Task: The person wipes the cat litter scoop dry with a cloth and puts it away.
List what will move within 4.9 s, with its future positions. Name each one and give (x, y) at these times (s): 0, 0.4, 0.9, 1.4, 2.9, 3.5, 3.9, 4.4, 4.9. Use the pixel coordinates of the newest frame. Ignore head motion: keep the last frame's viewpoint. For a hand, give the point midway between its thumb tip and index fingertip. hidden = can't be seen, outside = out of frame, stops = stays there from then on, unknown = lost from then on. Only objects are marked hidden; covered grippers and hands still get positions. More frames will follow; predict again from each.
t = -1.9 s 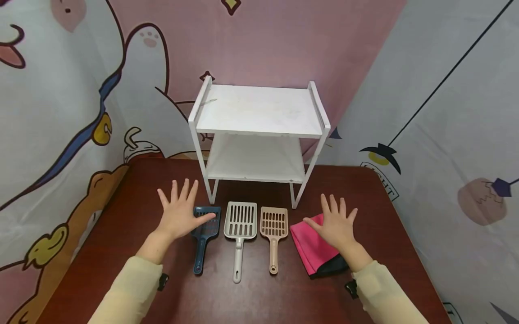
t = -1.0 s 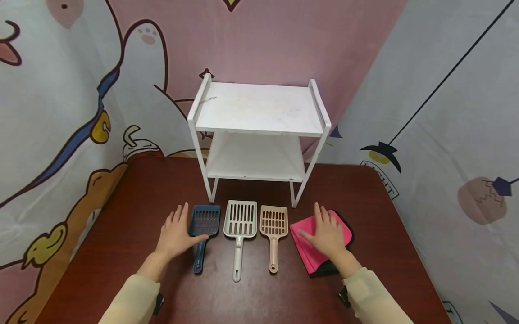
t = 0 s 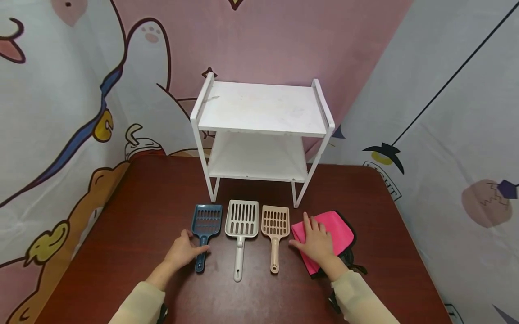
blue litter scoop: (206, 228) (207, 225) (207, 221) (212, 216) (251, 213) (264, 218) (266, 225) (257, 226) (259, 224)
pink cloth with black trim: (325, 239) (326, 239) (332, 237) (329, 236) (316, 232) (303, 223) (292, 222) (285, 229) (291, 233)
left hand: (204, 244) (206, 248) (201, 237) (201, 236) (235, 228) (245, 230) (254, 231) stops
right hand: (303, 228) (303, 232) (317, 223) (331, 214) (321, 206) (306, 197) (290, 204) (273, 221) (280, 236)

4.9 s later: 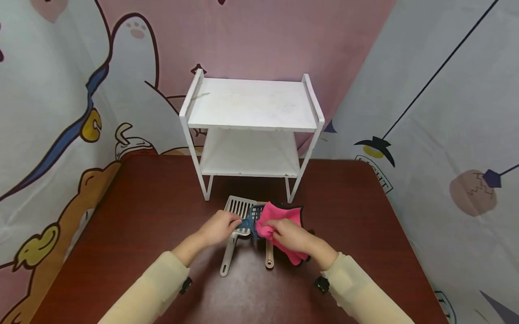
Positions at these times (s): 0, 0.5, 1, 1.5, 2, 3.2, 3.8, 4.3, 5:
blue litter scoop: (252, 221) (251, 218) (253, 219) (246, 209) (255, 230) (247, 201) (254, 200) (247, 196) (253, 207)
pink cloth with black trim: (283, 229) (297, 226) (287, 224) (297, 225) (286, 219) (286, 214) (270, 224) (277, 214) (276, 217)
left hand: (245, 227) (234, 226) (237, 224) (232, 220) (239, 232) (234, 218) (245, 221) (234, 216) (234, 224)
right hand: (273, 232) (294, 206) (281, 215) (296, 205) (282, 200) (299, 195) (282, 206) (295, 198) (292, 196)

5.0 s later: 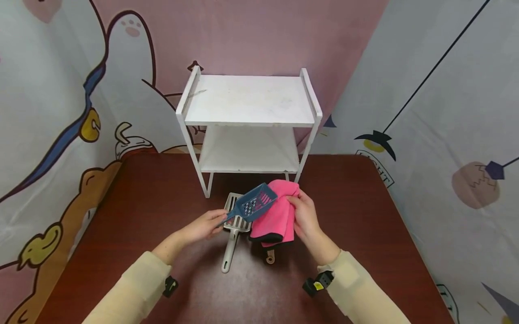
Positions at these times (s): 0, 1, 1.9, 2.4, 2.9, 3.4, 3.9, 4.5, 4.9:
blue litter scoop: (252, 204) (252, 204) (245, 215) (252, 213) (248, 201) (246, 194) (244, 187) (243, 183) (241, 183)
pink cloth with black trim: (276, 213) (278, 211) (270, 206) (275, 210) (293, 211) (298, 210) (302, 211) (305, 210) (307, 215)
left hand: (233, 221) (235, 218) (241, 225) (237, 228) (231, 212) (229, 211) (221, 207) (221, 204) (220, 203)
right hand: (291, 192) (296, 192) (264, 209) (279, 202) (301, 190) (309, 189) (313, 189) (323, 180) (321, 185)

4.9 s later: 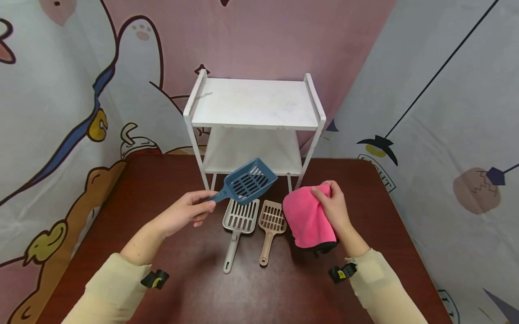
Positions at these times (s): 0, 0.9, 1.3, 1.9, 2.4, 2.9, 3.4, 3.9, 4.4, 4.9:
blue litter scoop: (246, 184) (238, 159) (236, 142) (229, 113) (222, 106) (218, 105) (217, 106) (219, 103) (217, 99) (217, 97)
left hand: (224, 203) (214, 182) (212, 161) (211, 135) (212, 122) (210, 120) (208, 130) (220, 131) (222, 129) (227, 130)

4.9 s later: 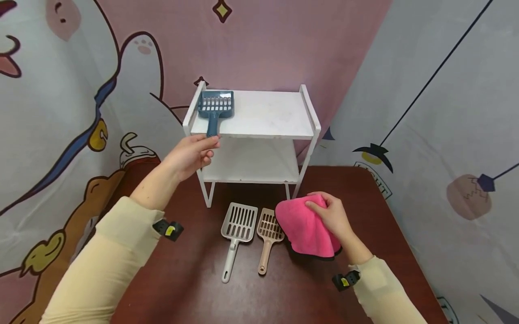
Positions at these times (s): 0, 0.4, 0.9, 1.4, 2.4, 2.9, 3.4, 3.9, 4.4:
left hand: (225, 139) (226, 134) (223, 135) (223, 131) (225, 144) (224, 190) (227, 228) (233, 246) (240, 248)

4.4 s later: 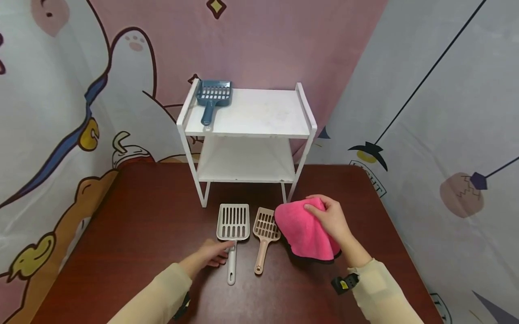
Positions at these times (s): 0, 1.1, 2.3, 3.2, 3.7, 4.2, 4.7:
white litter scoop: (233, 229) (228, 223) (249, 236) (253, 238) (258, 241) (249, 233) (251, 245)
pink cloth with black trim: (307, 229) (303, 231) (275, 239) (279, 252) (291, 247) (296, 230) (271, 234)
left hand: (236, 248) (224, 233) (247, 245) (250, 247) (249, 246) (234, 241) (247, 246)
right hand: (311, 202) (310, 205) (263, 229) (264, 248) (281, 250) (291, 215) (253, 226)

